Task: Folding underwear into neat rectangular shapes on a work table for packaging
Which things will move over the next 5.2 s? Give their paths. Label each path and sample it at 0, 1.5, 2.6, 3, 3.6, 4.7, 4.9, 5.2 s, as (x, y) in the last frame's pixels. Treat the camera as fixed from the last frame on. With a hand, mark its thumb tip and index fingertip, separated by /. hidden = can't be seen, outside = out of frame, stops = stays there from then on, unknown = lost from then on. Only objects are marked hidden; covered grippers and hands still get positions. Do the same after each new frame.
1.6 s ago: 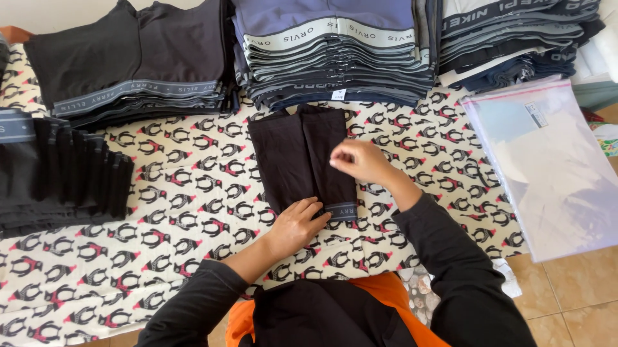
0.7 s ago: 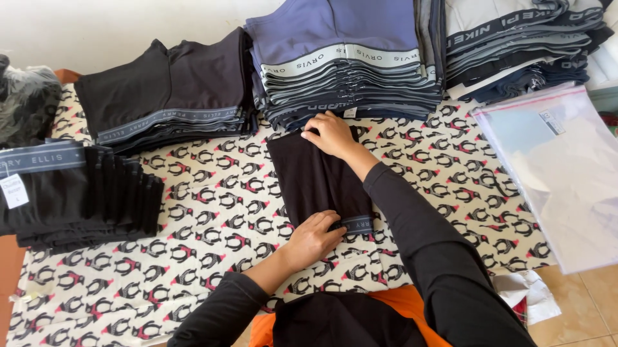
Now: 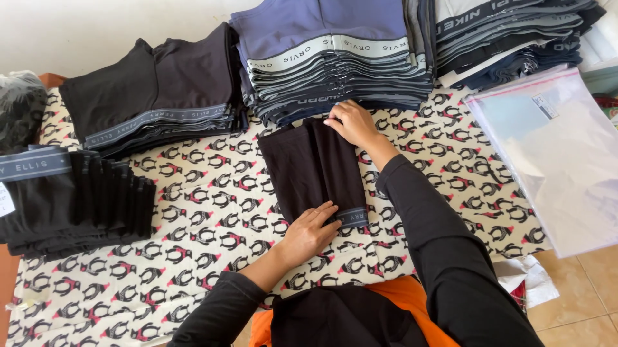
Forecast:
left hand: (337, 229)/(339, 224) (320, 231)/(318, 232) (318, 227)/(316, 231) (318, 216)/(320, 216) (319, 219)/(323, 221) (280, 172)/(280, 149) (280, 170)/(277, 151) (280, 170)/(274, 150)
right hand: (327, 123)/(334, 120) (327, 227)/(341, 217) (333, 234)/(337, 214) (344, 223)/(341, 214) (354, 219)/(345, 214) (343, 155)/(339, 129) (344, 153)/(341, 130) (333, 158)/(328, 132)

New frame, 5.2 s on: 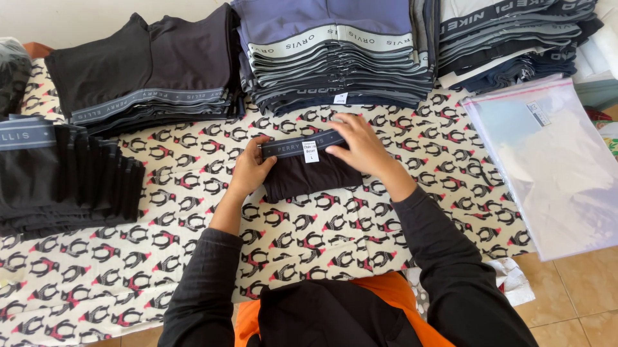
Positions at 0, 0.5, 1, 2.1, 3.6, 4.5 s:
left hand: (273, 161)/(268, 140) (273, 179)/(256, 153) (268, 156)/(253, 145) (301, 149)/(297, 143) (301, 147)/(297, 138) (274, 152)/(269, 146)
right hand: (327, 151)/(324, 125) (302, 183)/(291, 162) (302, 185)/(291, 163) (338, 138)/(343, 134) (317, 162)/(316, 138) (309, 190)/(298, 161)

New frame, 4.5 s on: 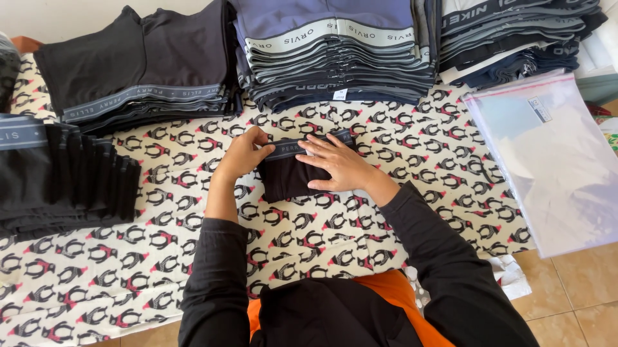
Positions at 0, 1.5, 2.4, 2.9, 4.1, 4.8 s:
left hand: (272, 150)/(267, 143) (306, 170)/(294, 145) (310, 187)/(295, 148) (310, 187)/(295, 148) (292, 163)/(288, 142) (263, 150)/(259, 149)
right hand: (308, 188)/(296, 158) (307, 194)/(300, 138) (347, 130)/(346, 120) (341, 142)/(339, 125) (315, 171)/(313, 135) (315, 175)/(312, 137)

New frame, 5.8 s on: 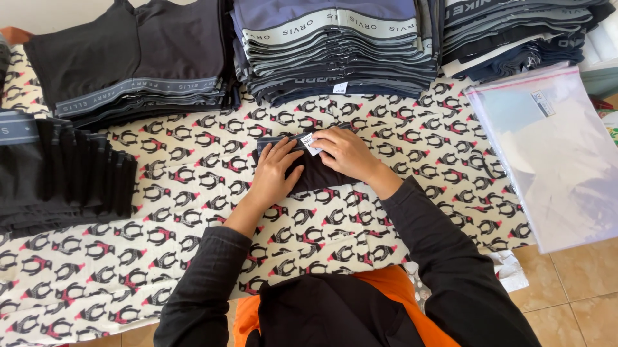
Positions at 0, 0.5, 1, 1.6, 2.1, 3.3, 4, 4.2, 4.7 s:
left hand: (302, 167)/(302, 154) (303, 165)/(303, 150) (304, 169)/(302, 152) (308, 145)/(303, 131) (309, 142)/(304, 132) (302, 139)/(299, 136) (288, 137)/(272, 139) (282, 138)/(272, 139) (293, 168)/(287, 147)
right hand: (321, 153)/(313, 146) (310, 166)/(312, 169) (315, 145)/(313, 137) (318, 145)/(316, 127) (329, 138)/(328, 124) (317, 158)/(314, 132) (316, 161)/(313, 131) (316, 160)/(312, 132) (318, 168)/(314, 142)

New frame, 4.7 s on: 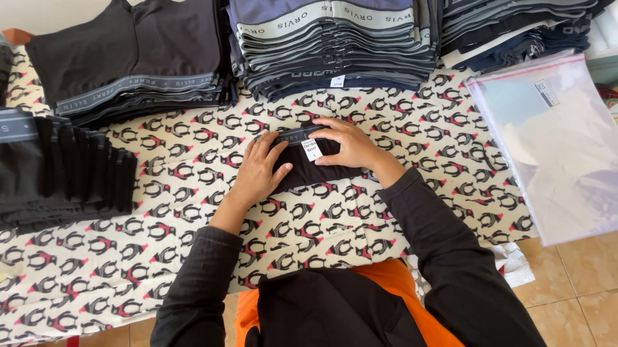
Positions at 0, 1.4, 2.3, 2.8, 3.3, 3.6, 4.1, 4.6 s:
left hand: (292, 163)/(286, 143) (284, 190)/(280, 186) (263, 146)/(256, 143) (264, 149)/(259, 136) (259, 143)/(256, 137) (259, 143)/(256, 137) (258, 142)/(257, 136) (280, 148)/(271, 137)
right hand: (317, 164)/(312, 137) (328, 177)/(331, 174) (330, 145)/(325, 129) (338, 130)/(338, 113) (339, 119)/(336, 108) (334, 125)/(335, 111) (337, 119)/(340, 111) (321, 144)/(320, 128)

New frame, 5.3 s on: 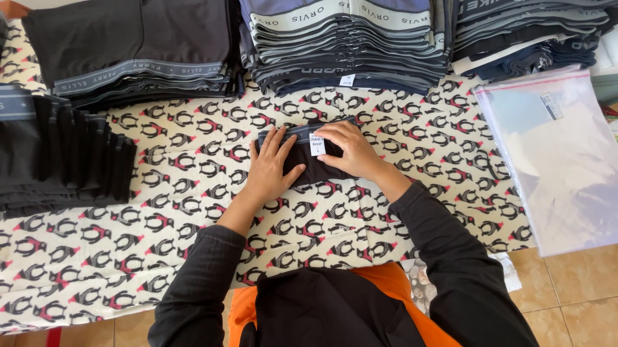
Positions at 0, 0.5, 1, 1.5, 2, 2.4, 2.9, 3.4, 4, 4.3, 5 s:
left hand: (304, 166)/(296, 138) (306, 167)/(296, 138) (306, 168)/(296, 138) (283, 152)/(274, 131) (266, 148)/(263, 129) (305, 173)/(307, 149) (310, 176)/(311, 157) (271, 154)/(267, 139) (268, 162)/(260, 139) (299, 174)/(289, 140) (266, 151)/(252, 150)
right hand: (319, 157)/(315, 135) (315, 165)/(314, 147) (320, 154)/(315, 132) (340, 135)/(333, 118) (334, 141)/(331, 128) (324, 154)/(315, 146) (330, 148)/(326, 128) (349, 132)/(344, 119) (318, 171)/(313, 162) (332, 160)/(328, 125) (351, 133)/(360, 130)

